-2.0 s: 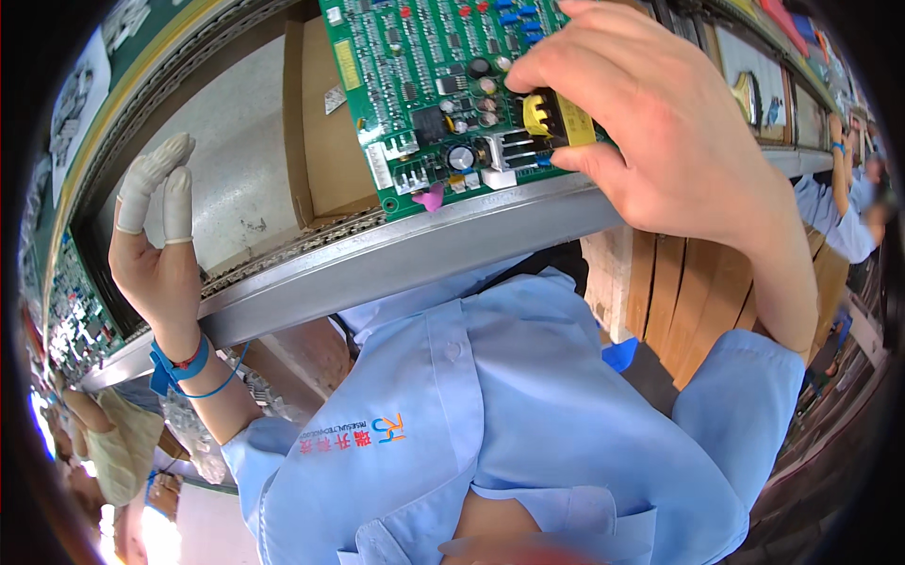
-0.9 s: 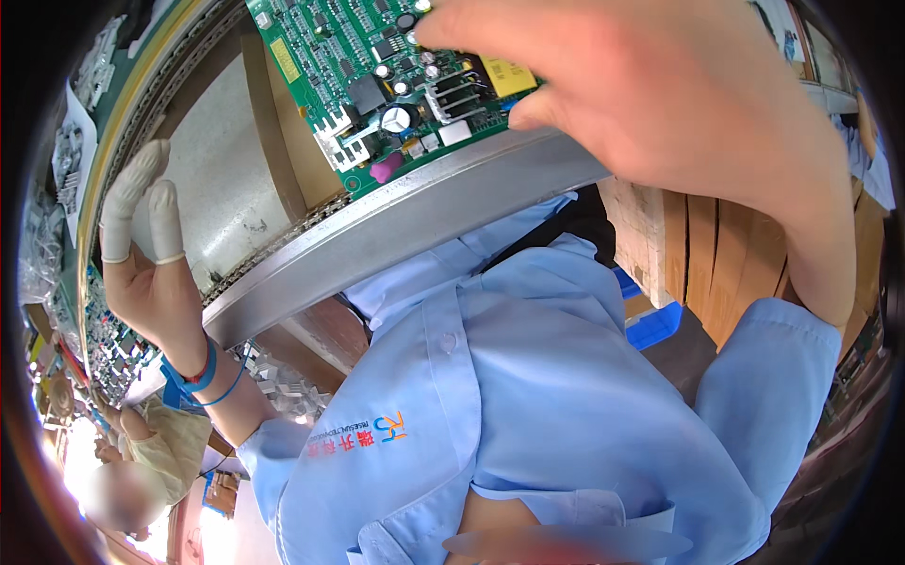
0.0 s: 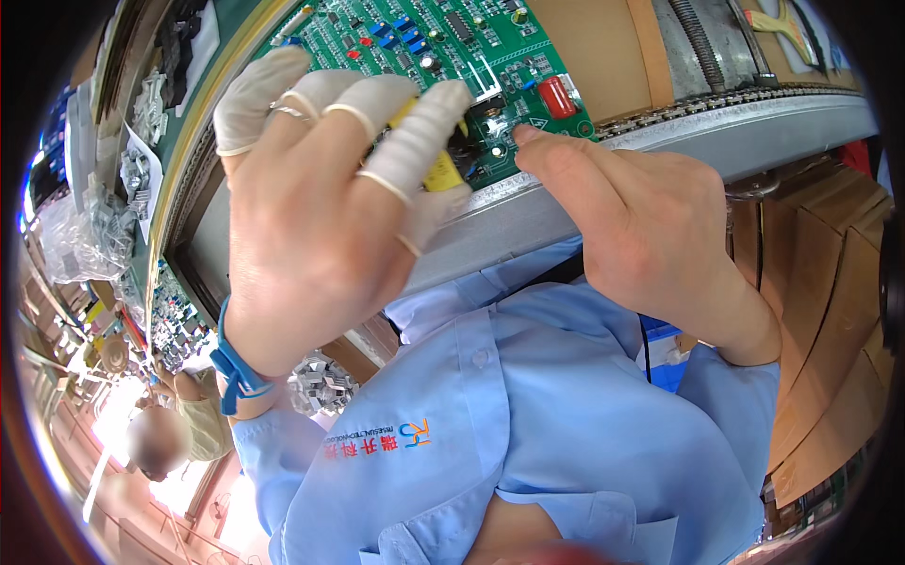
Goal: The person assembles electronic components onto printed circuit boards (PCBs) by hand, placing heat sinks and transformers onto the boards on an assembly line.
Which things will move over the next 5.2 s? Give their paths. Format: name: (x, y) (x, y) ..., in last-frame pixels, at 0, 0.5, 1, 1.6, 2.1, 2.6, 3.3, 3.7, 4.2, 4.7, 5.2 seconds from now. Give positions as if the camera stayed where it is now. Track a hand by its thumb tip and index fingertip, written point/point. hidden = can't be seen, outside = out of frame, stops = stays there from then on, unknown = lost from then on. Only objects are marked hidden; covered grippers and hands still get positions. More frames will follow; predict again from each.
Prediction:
green circuit board with yellow transformer: (431, 64) (389, 53) (359, 83) outside outside hidden hidden hidden hidden hidden hidden
green circuit board: (177, 318) (177, 318) (177, 318) (229, 220) (233, 229) (275, 187) (317, 116) stops
green circuit board: hidden hidden (156, 374) (190, 287) (193, 277) (219, 249) (269, 196) stops
short white connector: hidden hidden hidden hidden hidden hidden outside (244, 18) (338, 221) (343, 226) (351, 215)
left hand: (425, 186)/(453, 87) (451, 179)/(433, 44) (185, 327)/(162, 329) (165, 293)/(159, 292) (176, 283)/(171, 276) (181, 274)/(175, 257) (155, 196)/(139, 182) (164, 121)/(160, 116) (163, 120)/(162, 117) unknown
right hand: (584, 186)/(543, 158) (588, 193)/(535, 175) (425, 234)/(352, 211) (620, 115)/(552, 70) (713, 79)/(702, 58) outside outside (260, 12)/outside (357, 211)/(334, 205) (367, 211)/(338, 215) (371, 206)/(351, 201)

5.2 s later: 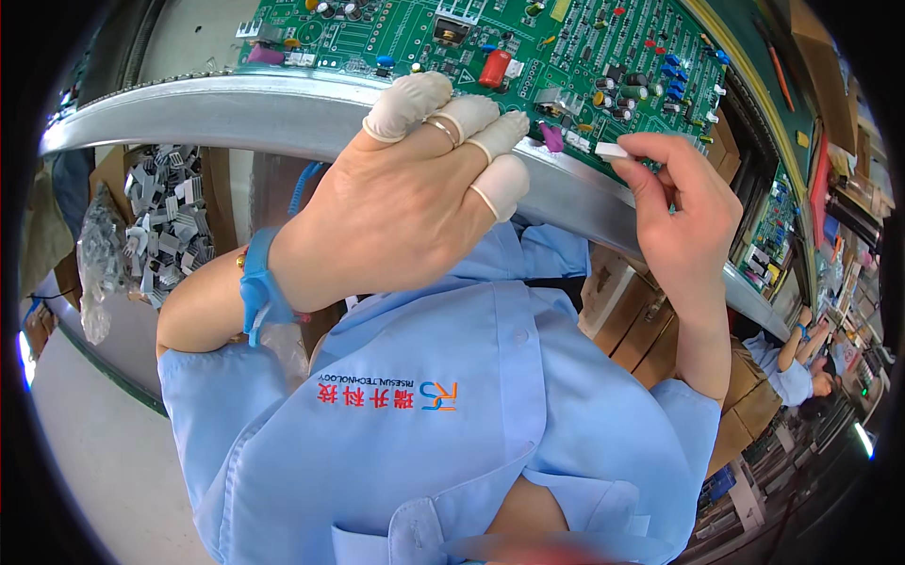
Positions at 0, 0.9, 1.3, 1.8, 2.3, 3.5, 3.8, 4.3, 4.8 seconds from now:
short white connector: (611, 150) (603, 153) (629, 165) stops
white pin connector: hidden hidden hidden hidden hidden outside outside outside (573, 65)
left hand: (481, 196)/(487, 180) (484, 186)/(487, 171) (469, 185)/(477, 162) unknown
right hand: (621, 162)/(631, 149) (623, 174)/(623, 147) (751, 56)/(755, 37) (740, 42)/(740, 34) (698, 14)/outside unknown

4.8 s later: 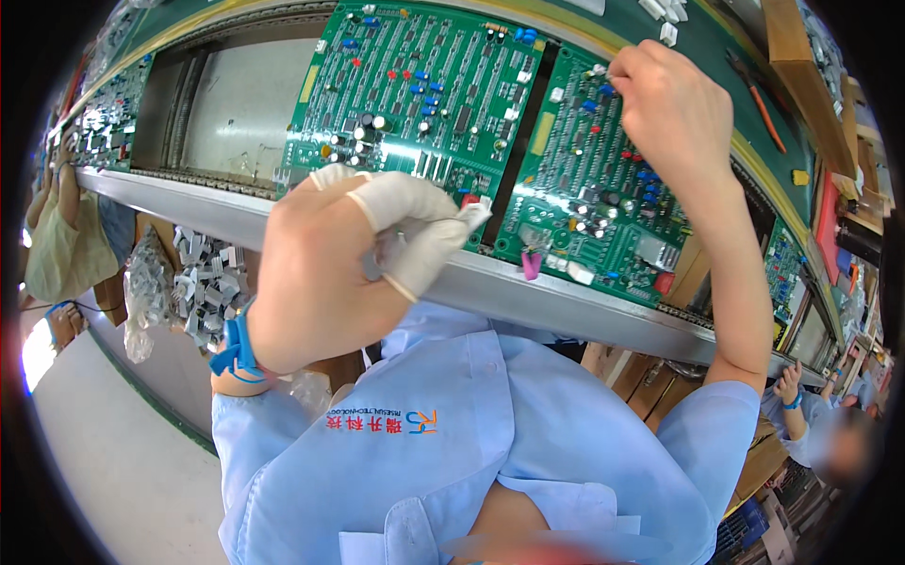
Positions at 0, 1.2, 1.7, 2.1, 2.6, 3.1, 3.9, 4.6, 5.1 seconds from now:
green circuit board: (601, 177) (597, 182) (644, 195) stops
white pin connector: (474, 216) (545, 223) stops
white pin connector: hidden hidden outside (377, 9) (307, 147) (306, 164) stops
long white pin connector: hidden hidden outside outside outside outside (413, 11) stops
left hand: (451, 230)/(442, 220) (368, 67)/(348, 67) outside outside (297, 169)/(283, 175) (277, 152)/(266, 160) (256, 13)/(255, 24) outside outside
right hand: (636, 81)/(630, 79) (627, 87)/(622, 85) outside outside outside outside (425, 3)/outside outside (656, 24)/(667, 19)

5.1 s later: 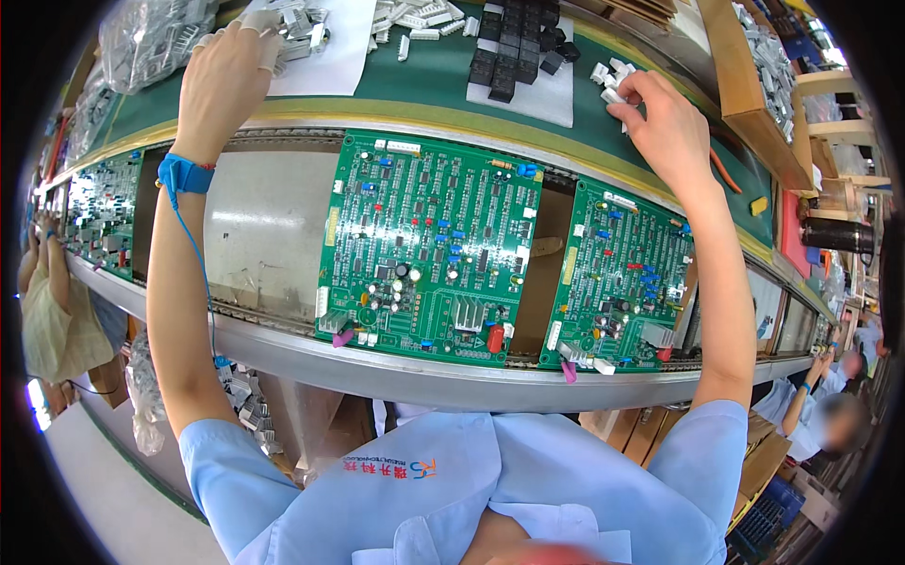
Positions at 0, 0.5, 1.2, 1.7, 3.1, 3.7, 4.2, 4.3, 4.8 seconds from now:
short white connector: (614, 97) (662, 201) (639, 347) (475, 363) (405, 346) stops
small aluminium heat sink: hidden (228, 63) (267, 186) hidden (346, 281) (351, 291) (354, 294) (367, 301) (367, 301)
left hand: (258, 48)/(261, 30) (211, 56)/(229, 19) (238, 215)/(235, 169) (266, 232)/(258, 190) (340, 292)/(341, 271) (341, 299)/(347, 280) (335, 301)/(344, 273) (322, 268)/(332, 242) (244, 64)/(261, 47)
right hand: (618, 106)/(628, 98) (659, 208)/(663, 182) (641, 351)/(648, 342) (499, 352)/(494, 347) (500, 350)/(475, 326) (564, 330)/(557, 301) (574, 315)/(560, 290) (585, 315)/(583, 286) (654, 272)/(657, 246)

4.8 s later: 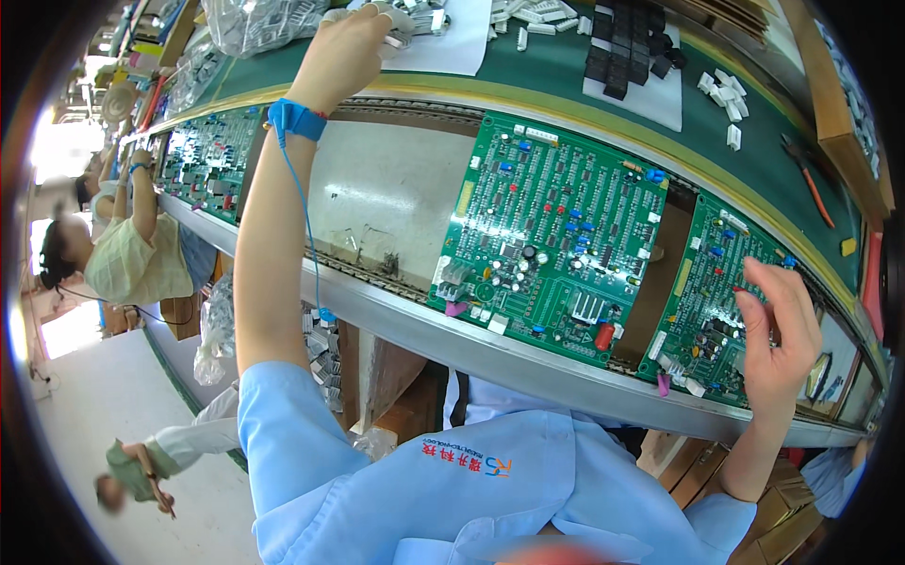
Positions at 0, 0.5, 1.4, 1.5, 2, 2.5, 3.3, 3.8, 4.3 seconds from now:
small aluminium heat sink: (397, 25) (429, 54) (389, 36) (385, 34) (367, 26) (400, 51) (479, 124) hidden hidden
left hand: (365, 44)/(381, 30) (404, 28)/(407, 20) (397, 22)/outside (388, 25)/(382, 1) (350, 29)/(350, 8) (427, 84)/(435, 56) (443, 132)/(454, 98) (660, 341)/(685, 334) (660, 340)/(685, 334)
right hand: (744, 293)/(750, 265) (639, 111)/(639, 94) (529, 199)/(537, 185) (517, 170)/(522, 154) (678, 56)/(686, 52) (736, 144)/(748, 142) (765, 181)/(769, 149) (811, 315)/(823, 282) (794, 350)/(804, 326)

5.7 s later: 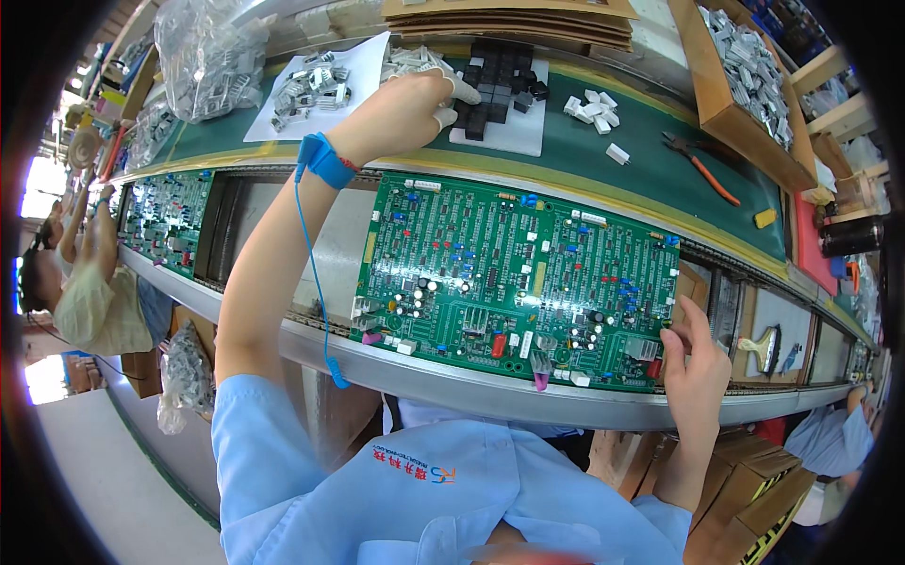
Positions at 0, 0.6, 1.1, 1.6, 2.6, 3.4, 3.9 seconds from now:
black cube relay: (460, 110) (468, 108) (460, 127) (479, 154) hidden (568, 316) (567, 322)
black cylindrical capacitor: hidden hidden hidden hidden (578, 359) (629, 352) (650, 365)
left hand: (449, 117)/(470, 95) (451, 140)/(465, 122) (446, 137)/(464, 112) (456, 167)/(480, 147) (481, 247)/(476, 225) (549, 336)/(547, 312) (544, 319)/(554, 295)
right hand: (673, 333)/(687, 300) outside outside unknown

